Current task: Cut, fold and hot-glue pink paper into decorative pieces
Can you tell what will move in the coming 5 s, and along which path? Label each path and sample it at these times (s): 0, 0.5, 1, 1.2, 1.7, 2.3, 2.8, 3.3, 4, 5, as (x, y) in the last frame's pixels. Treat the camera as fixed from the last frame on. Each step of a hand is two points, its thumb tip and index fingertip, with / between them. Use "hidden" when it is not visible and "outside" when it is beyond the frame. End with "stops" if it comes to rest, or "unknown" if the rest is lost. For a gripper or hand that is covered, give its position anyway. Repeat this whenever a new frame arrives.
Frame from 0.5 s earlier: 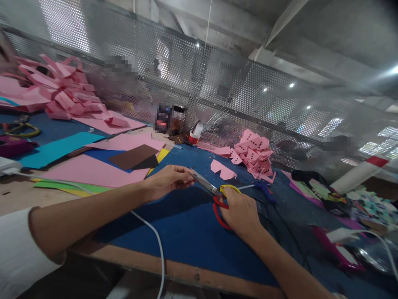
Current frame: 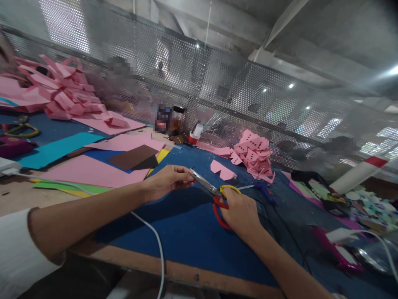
red and yellow handled scissors: (218, 194) (218, 194) (218, 195) (219, 193) (220, 192) (219, 192) (219, 192) (218, 193) (223, 183) (178, 163)
left hand: (195, 178)/(194, 178) (195, 179)/(194, 178) (195, 178)/(194, 179) (195, 177)/(196, 176) (195, 176)/(196, 176) (195, 177)/(194, 179) (194, 180)/(194, 180) (195, 178)/(194, 180) (189, 181)/(195, 181) (176, 161)/(184, 160)
right hand: (223, 197)/(223, 196) (224, 196)/(224, 196) (224, 197)/(223, 196) (222, 196)/(224, 195) (221, 196)/(225, 196) (221, 196)/(224, 195) (220, 197)/(224, 196) (219, 198)/(222, 198) (214, 190)/(219, 193) unknown

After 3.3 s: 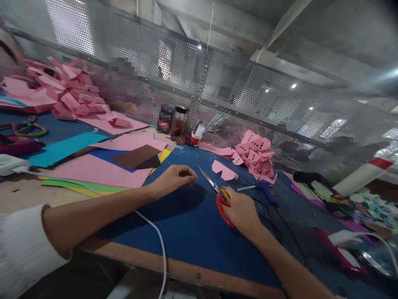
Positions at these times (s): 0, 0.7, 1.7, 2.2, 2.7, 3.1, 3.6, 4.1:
red and yellow handled scissors: (220, 194) (225, 183) (180, 163) (162, 155) stops
notched pink paper piece: (225, 171) (225, 171) (225, 171) (225, 171) (225, 171) (223, 163) (200, 165) (197, 169)
blue hot glue gun: (266, 191) (266, 191) (266, 191) (266, 191) (266, 191) (270, 188) (257, 163) (239, 175)
left hand: (197, 178)/(197, 180) (191, 181)/(197, 181) (179, 160)/(187, 160) (187, 163)/(192, 160) (217, 162)/(221, 160) (214, 158)/(215, 157) (193, 163)/(191, 163) (189, 166)/(188, 166)
right hand: (220, 198)/(224, 198) (215, 190)/(221, 193) unknown

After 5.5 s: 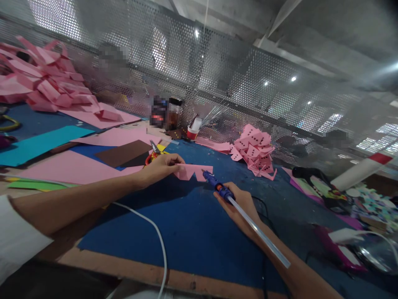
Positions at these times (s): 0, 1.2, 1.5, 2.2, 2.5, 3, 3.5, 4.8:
notched pink paper piece: (195, 171) (195, 172) (194, 172) (194, 172) (194, 171) (194, 171) (188, 158) (174, 154)
blue hot glue gun: (219, 188) (218, 188) (218, 187) (218, 188) (218, 188) (218, 187) hidden (202, 178)
left hand: (185, 167)/(185, 168) (186, 168)/(186, 168) (186, 169)/(185, 168) (186, 168)/(186, 168) (186, 169)/(186, 169) (185, 168)/(186, 168) (180, 158)/(178, 158) (167, 152)/(165, 153)

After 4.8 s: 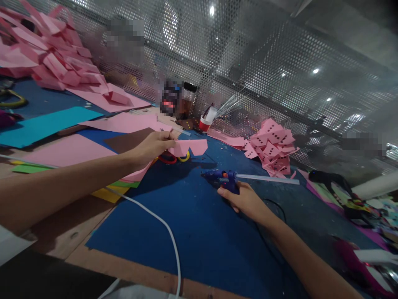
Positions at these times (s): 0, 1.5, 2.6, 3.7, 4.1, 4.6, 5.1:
notched pink paper piece: (189, 147) (197, 161) stops
blue hot glue gun: (223, 179) (233, 176) (233, 176) (228, 181) stops
left hand: (181, 145)/(179, 145) (189, 156)/(190, 157) stops
right hand: (220, 189)/(224, 198) (228, 186)/(228, 189) (227, 188)/(229, 191) (223, 191)/(227, 191) (223, 191)/(228, 192) stops

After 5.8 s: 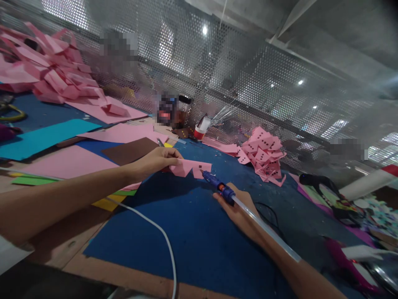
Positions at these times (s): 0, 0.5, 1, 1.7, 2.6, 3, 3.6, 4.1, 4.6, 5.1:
blue hot glue gun: (220, 187) (219, 187) (225, 183) (219, 191) (221, 189) (226, 187) (219, 194) (217, 197) stops
right hand: (217, 196)/(223, 198) (217, 196)/(223, 199) (219, 194)/(223, 198) (216, 206)/(219, 210) (217, 203)/(219, 205) (220, 198)/(223, 201) (223, 202)/(219, 194) stops

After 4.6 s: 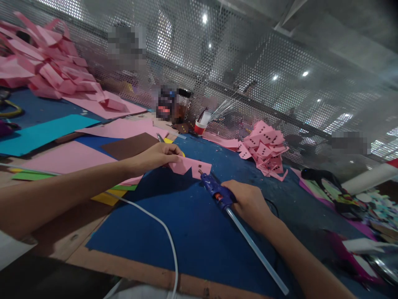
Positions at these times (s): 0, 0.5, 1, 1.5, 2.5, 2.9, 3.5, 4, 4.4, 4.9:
blue hot glue gun: (217, 192) (217, 192) (219, 190) (219, 190) (218, 190) (218, 190) (221, 190) (230, 185) (221, 189) (220, 189)

